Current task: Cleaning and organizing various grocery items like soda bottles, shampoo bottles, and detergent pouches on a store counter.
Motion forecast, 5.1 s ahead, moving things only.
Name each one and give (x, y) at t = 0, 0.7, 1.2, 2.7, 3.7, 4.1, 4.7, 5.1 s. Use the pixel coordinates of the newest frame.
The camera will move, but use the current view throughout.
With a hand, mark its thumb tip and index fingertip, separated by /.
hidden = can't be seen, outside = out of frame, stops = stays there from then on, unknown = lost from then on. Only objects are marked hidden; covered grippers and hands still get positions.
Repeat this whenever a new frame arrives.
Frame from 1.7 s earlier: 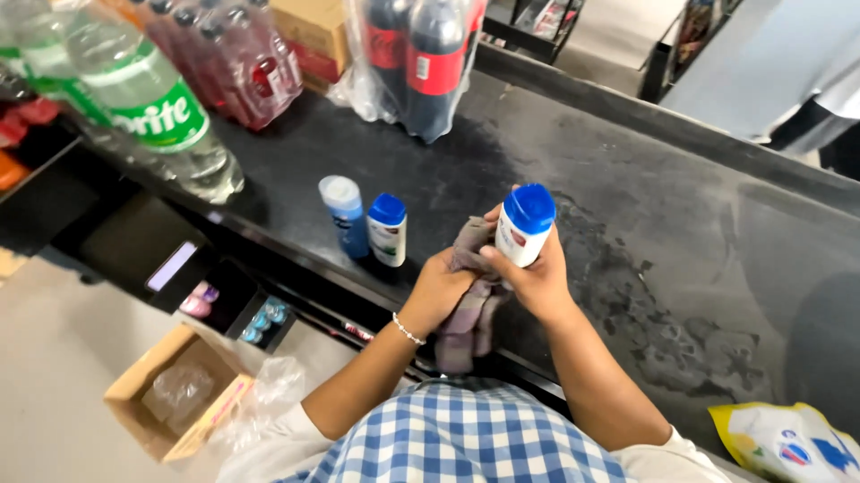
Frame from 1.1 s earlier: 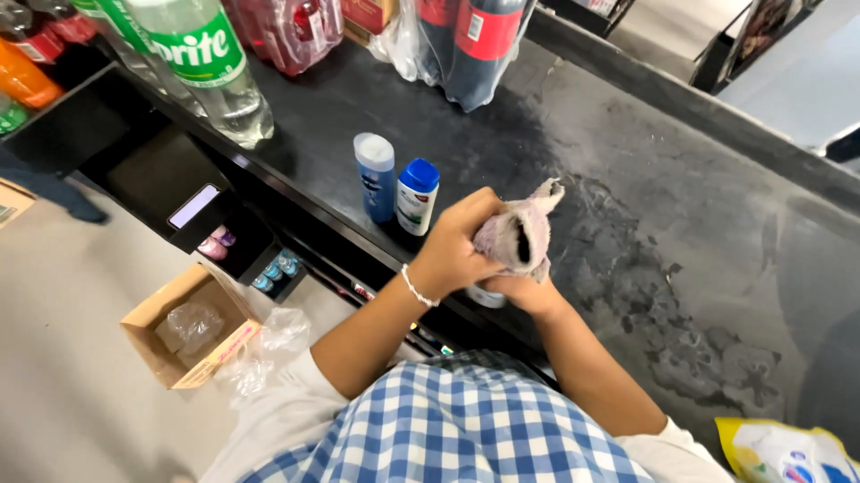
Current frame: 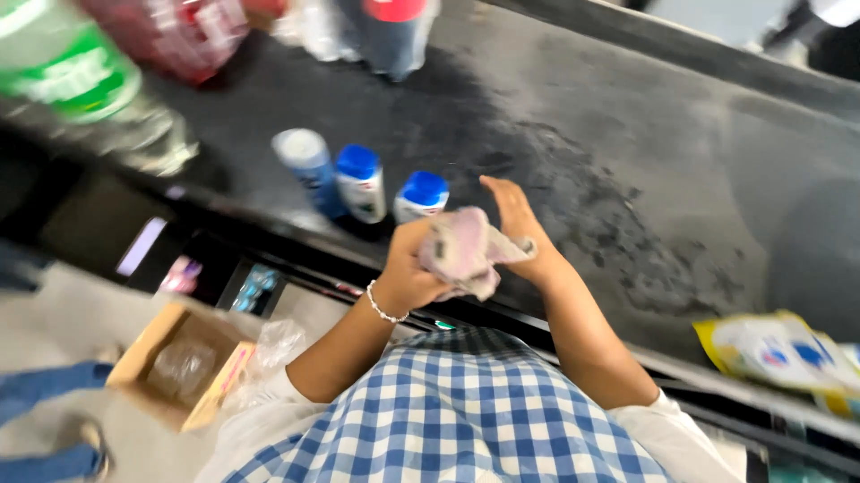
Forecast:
grey-purple cleaning cloth: (465, 251) (725, 324) (673, 228) (709, 268) (631, 293) (557, 218) (520, 231) (547, 195)
yellow and white refill pouch: (782, 356) (786, 378) (730, 335) (685, 176) (718, 238) (668, 228) (562, 178) (653, 115)
left hand: (469, 274)/(470, 231) (726, 338)/(747, 309) (666, 204)/(663, 181) (685, 354)/(729, 272) (596, 307)/(629, 296) (556, 213)/(571, 220) (524, 196)/(539, 180) (570, 217)/(558, 180)
right hand: (474, 236)/(485, 179) (814, 410)/outside (771, 348)/(776, 349) (746, 300)/(734, 240) (735, 238)/(721, 186) (714, 219)/(723, 159) (580, 229)/(587, 168) (661, 171)/(647, 141)

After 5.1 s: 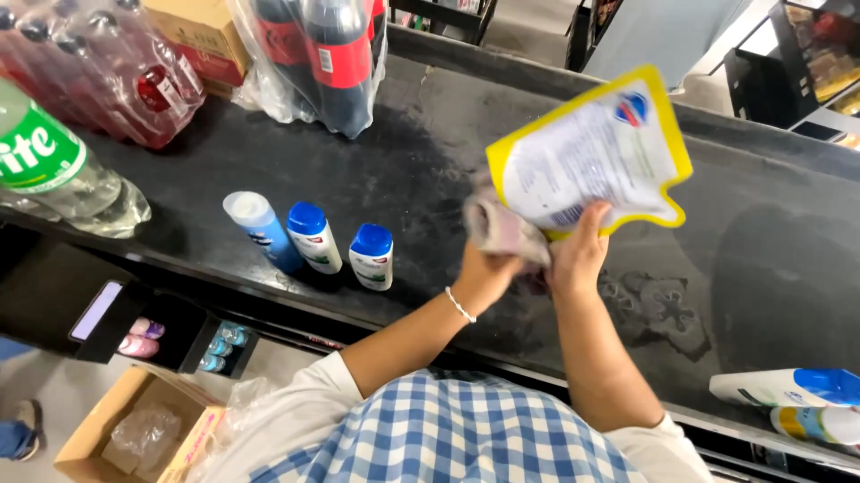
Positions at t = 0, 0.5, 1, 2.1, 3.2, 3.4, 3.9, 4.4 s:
grey-purple cleaning cloth: (505, 231) (508, 256) (576, 192) (508, 258) (370, 293) (324, 298) (234, 234) (236, 229)
small white shampoo bottle with blue cap: (314, 237) (314, 237) (314, 237) (314, 237) (314, 237) (314, 237) (314, 237) (294, 222)
light blue bottle with translucent cap: (263, 231) (263, 231) (263, 231) (263, 231) (263, 231) (263, 231) (263, 231) (231, 198)
yellow and white refill pouch: (591, 158) (574, 189) (639, 172) (543, 278) (475, 263) (455, 262) (441, 256) (441, 256)
left hand: (527, 251)/(514, 217) (507, 245)/(513, 237) (589, 261)/(553, 173) (534, 278)/(533, 268) (382, 318)/(378, 307) (333, 313)/(319, 282) (241, 238)/(205, 214) (228, 231)/(208, 190)
right hand: (602, 206)/(590, 181) (590, 200)/(573, 176) (612, 217)/(583, 193) (576, 259)/(578, 248) (440, 207)/(448, 234) (413, 209)/(413, 229) (360, 185)/(352, 172) (287, 227)/(268, 202)

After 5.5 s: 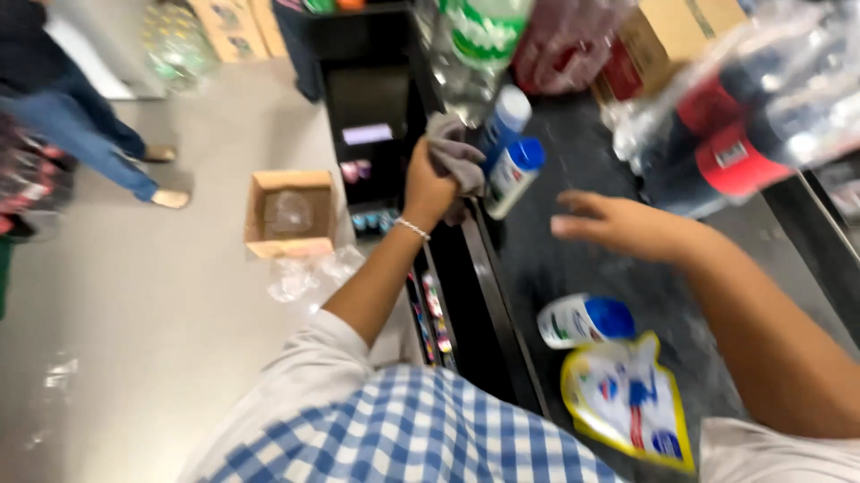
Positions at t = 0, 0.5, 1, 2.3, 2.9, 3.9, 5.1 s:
grey-purple cleaning cloth: (456, 161) (491, 210) (464, 216) (592, 330) (710, 449) (726, 306) (784, 275)
small white shampoo bottle with blue cap: (585, 322) (567, 309) (516, 205) (504, 226) stops
yellow and white refill pouch: (628, 400) (628, 400) (628, 400) (596, 245) (580, 268) stops
left hand: (471, 167)/(459, 135) (494, 232)/(489, 193) (476, 234)/(469, 198) (599, 343)/(621, 307) (645, 457)/(700, 441) (749, 337)/(751, 326) (811, 301)/(807, 277)
right hand: (561, 234)/(565, 199) (585, 333)/(573, 285) (518, 210)/(532, 182) (617, 248)/(602, 251) outside outside outside

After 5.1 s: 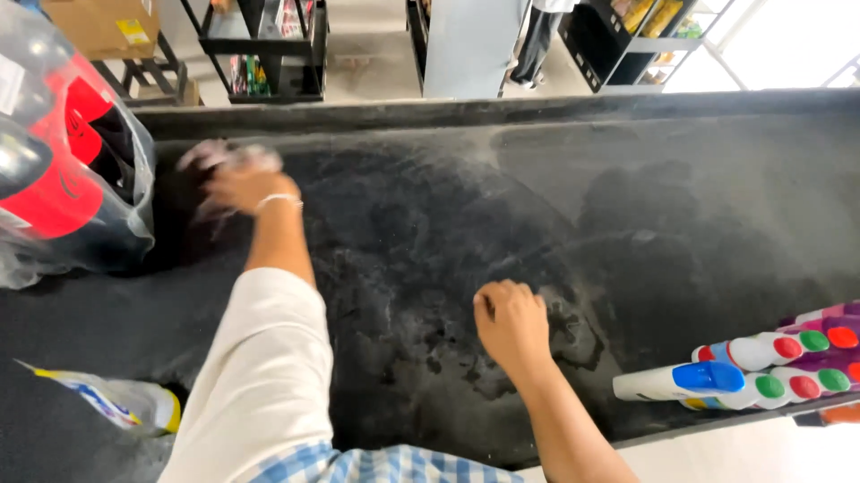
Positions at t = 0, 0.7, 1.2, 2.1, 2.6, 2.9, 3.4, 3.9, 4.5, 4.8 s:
grey-purple cleaning cloth: (226, 172) (366, 248) (334, 400) (391, 273) (526, 253) (573, 356) (405, 360) (330, 391) (256, 350) (254, 381)
taller white shampoo bottle with blue cap: (679, 382) (679, 382) (679, 382) (679, 382) (679, 382) (679, 382) (654, 396) (359, 474) (307, 450) (286, 457)
left hand: (260, 161)/(235, 154) (398, 287)/(387, 272) (312, 444)/(332, 414) (405, 296)/(392, 284) (537, 275)/(539, 252) (560, 397)/(576, 378) (373, 315)/(425, 313) (344, 434)/(312, 376) (244, 356)/(222, 329) (247, 435)/(224, 391)
right hand: (477, 302)/(477, 305) (484, 300)/(480, 302) (561, 413)/(557, 414) (556, 405)/(560, 432) (641, 444)/(606, 441) (626, 403)/(685, 433) (614, 376)/(688, 375) (312, 421)/(313, 377) (257, 416)/(253, 368) (278, 389)/(284, 329)

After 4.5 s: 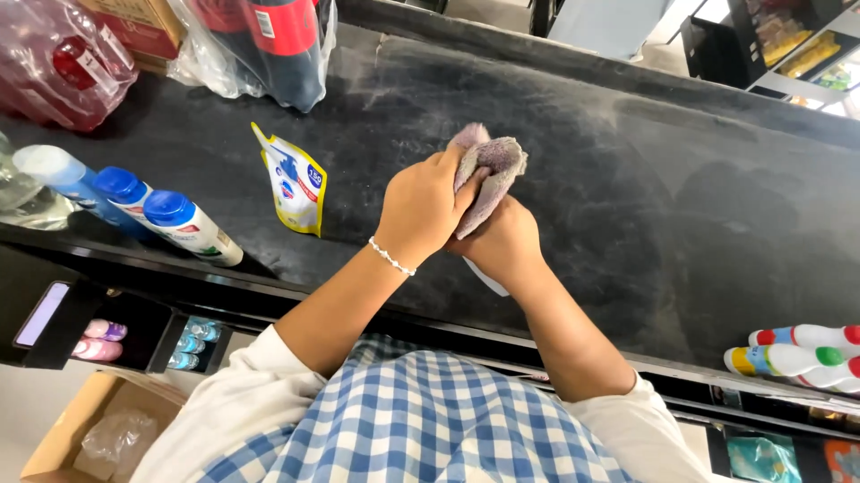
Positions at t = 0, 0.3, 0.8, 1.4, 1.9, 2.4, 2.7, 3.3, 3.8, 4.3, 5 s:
grey-purple cleaning cloth: (486, 174) (506, 179) (447, 238) (386, 231) (375, 220) (412, 279) (371, 283) (242, 318) (295, 304) (477, 259) (710, 392)
taller white shampoo bottle with blue cap: (486, 266) (488, 252) (467, 200) (417, 233) (458, 221) (414, 242) (388, 236) (278, 244) (253, 235) stops
left hand: (480, 174)/(467, 153) (478, 221)/(487, 178) (463, 284)/(413, 174) (387, 254)/(396, 226) (393, 258)/(368, 200) (427, 290)/(406, 235) (362, 284)/(344, 244) (236, 315)/(213, 295) (290, 309)/(275, 265) (465, 239)/(479, 221) (671, 405)/(723, 383)
right hand: (446, 237)/(459, 199) (498, 204)/(502, 171) (446, 217)/(464, 172) (406, 263)/(430, 206) (444, 223)/(455, 187) (411, 262)/(409, 215) (386, 255)/(395, 209) (266, 254)/(272, 213) (297, 238)/(296, 202) (490, 276)/(499, 242) (780, 417)/(840, 425)

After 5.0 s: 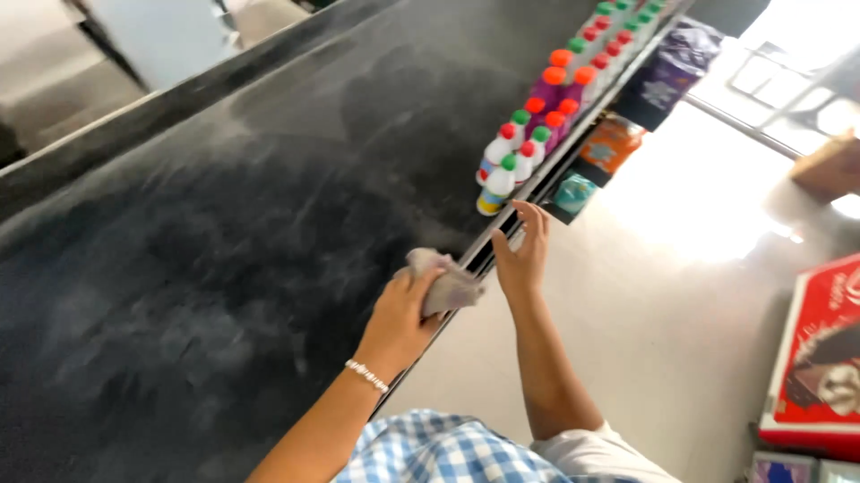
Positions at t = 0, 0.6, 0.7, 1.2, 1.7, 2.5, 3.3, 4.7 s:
grey-purple cleaning cloth: (443, 280) (362, 259) (321, 239) (192, 312) (171, 345) (95, 352) (115, 335) (199, 334)
small white bottle with green cap and yellow label: (497, 185) (475, 196) (452, 199) hidden hidden (202, 308) hidden (166, 296)
left hand: (438, 315)/(441, 269) (347, 259)/(345, 232) (305, 246)/(311, 228) (178, 313)/(146, 284) (135, 332)/(133, 306) (48, 343)/(44, 347) (108, 334)/(51, 312) (136, 316)/(181, 292)
right hand: (495, 232)/(515, 205) (468, 194)/(485, 177) (447, 198)/(453, 182) (194, 314)/(179, 292) (187, 333)/(168, 310) (183, 342)/(160, 309) (183, 310)/(158, 317) (110, 357)/(111, 300)

